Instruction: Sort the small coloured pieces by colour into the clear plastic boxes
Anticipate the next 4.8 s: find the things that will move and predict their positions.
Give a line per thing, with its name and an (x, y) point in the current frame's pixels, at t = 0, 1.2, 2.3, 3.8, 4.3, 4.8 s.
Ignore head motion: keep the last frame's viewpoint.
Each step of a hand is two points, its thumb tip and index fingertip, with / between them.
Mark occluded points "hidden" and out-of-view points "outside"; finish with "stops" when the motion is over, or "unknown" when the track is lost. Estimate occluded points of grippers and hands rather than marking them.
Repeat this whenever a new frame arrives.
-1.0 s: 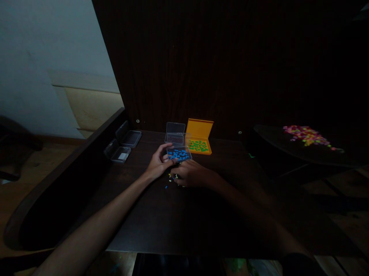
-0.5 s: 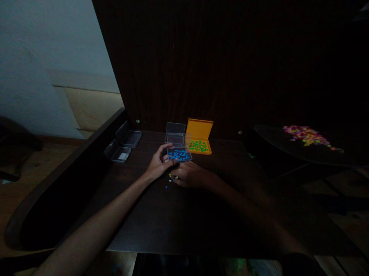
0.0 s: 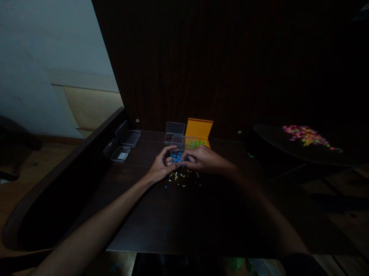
clear plastic box with blue pieces: (178, 156) (184, 155) (181, 152) (186, 160) (185, 160) (181, 153)
small blue piece: (166, 186) (166, 186) (185, 165) hidden hidden hidden
right hand: (184, 164)/(183, 163) (175, 185)/(172, 183) (187, 165)/(185, 165) (182, 164)/(179, 164) (185, 163)/(181, 163) (201, 149)/(195, 146)

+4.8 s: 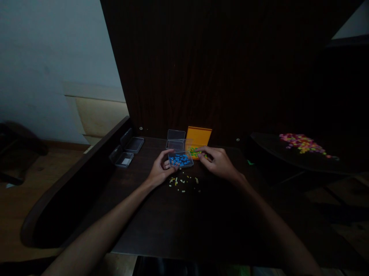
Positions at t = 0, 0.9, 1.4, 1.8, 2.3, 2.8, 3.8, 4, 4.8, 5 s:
clear plastic box with blue pieces: (180, 159) (154, 147) (156, 145) (157, 144) stops
clear plastic box for white pieces: (133, 143) (133, 143) (133, 143) (133, 143) (133, 143) (134, 141) (156, 125) (181, 141) (199, 163) (198, 166)
left hand: (180, 169)/(174, 152) (158, 151)/(147, 145) (161, 148)/(147, 143) (163, 148)/(152, 146) (159, 153)/(151, 148) (139, 152)/(137, 153) (161, 141)/(159, 141) (174, 154)/(174, 155) (185, 173)/(189, 169) (189, 175)/(190, 158)
right hand: (200, 156)/(194, 153) (209, 172)/(204, 173) (209, 172)/(204, 173) (210, 173)/(204, 173) (210, 174)/(204, 173) (209, 174)/(203, 173) (210, 171)/(205, 169) (210, 170)/(207, 165) (201, 176)/(207, 157) (200, 177)/(205, 158)

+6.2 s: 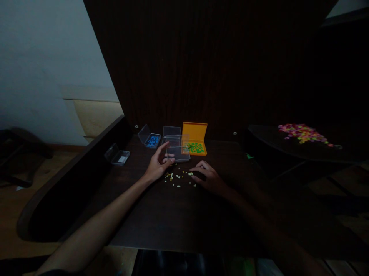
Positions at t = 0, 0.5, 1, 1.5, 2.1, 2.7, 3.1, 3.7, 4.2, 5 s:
small white piece: (190, 174) (191, 174) (193, 172) (185, 156) (183, 157) (183, 158) (183, 157) (176, 152) (178, 153) (184, 157)
right hand: (193, 177)/(190, 172) (193, 175)/(190, 176) (196, 170)/(193, 172) (186, 157)/(185, 156) (187, 158)/(182, 157) (186, 157)/(182, 156) (187, 157)/(183, 157) (194, 176)/(195, 173) (193, 167)/(192, 168) (190, 158)/(190, 157)

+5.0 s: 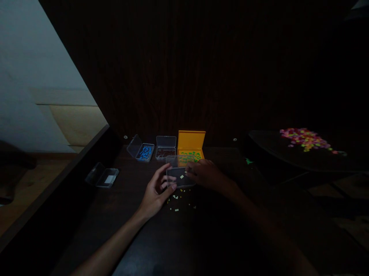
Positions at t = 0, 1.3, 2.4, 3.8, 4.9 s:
clear plastic box for white pieces: (180, 173) (168, 166) (166, 164) (171, 168) (166, 165)
small white piece: (182, 176) (171, 169) (168, 167) (173, 171) hidden
left hand: (176, 185)/(170, 165) (166, 177)/(158, 159) (163, 174)/(157, 158) (169, 179)/(163, 160) (164, 174)/(157, 158)
right hand: (189, 174)/(189, 171) (195, 207)/(194, 206) (187, 172)/(189, 172) (181, 169)/(180, 167) (179, 186)/(179, 186)

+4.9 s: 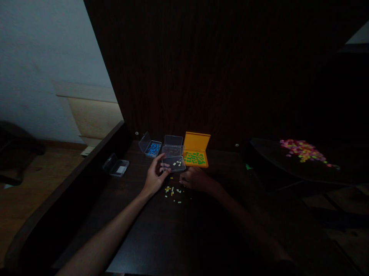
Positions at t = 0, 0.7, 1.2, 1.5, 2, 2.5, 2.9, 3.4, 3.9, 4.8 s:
right hand: (182, 182)/(182, 182) (181, 185)/(181, 185) (175, 168)/(175, 167) (170, 168)/(172, 166) (172, 169)/(170, 167) (173, 167)/(170, 167) (175, 168)/(174, 168) (189, 187)/(187, 184) (188, 189)/(187, 188) (177, 167)/(174, 168)

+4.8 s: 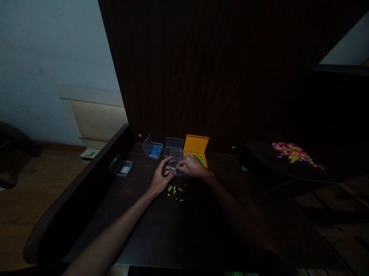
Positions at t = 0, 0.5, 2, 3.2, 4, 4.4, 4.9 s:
right hand: (178, 167)/(175, 168) (190, 182)/(186, 180) (196, 199)/(193, 199) (181, 170)/(180, 170) (183, 194)/(180, 189) (182, 194)/(182, 194) (180, 191)/(179, 189)

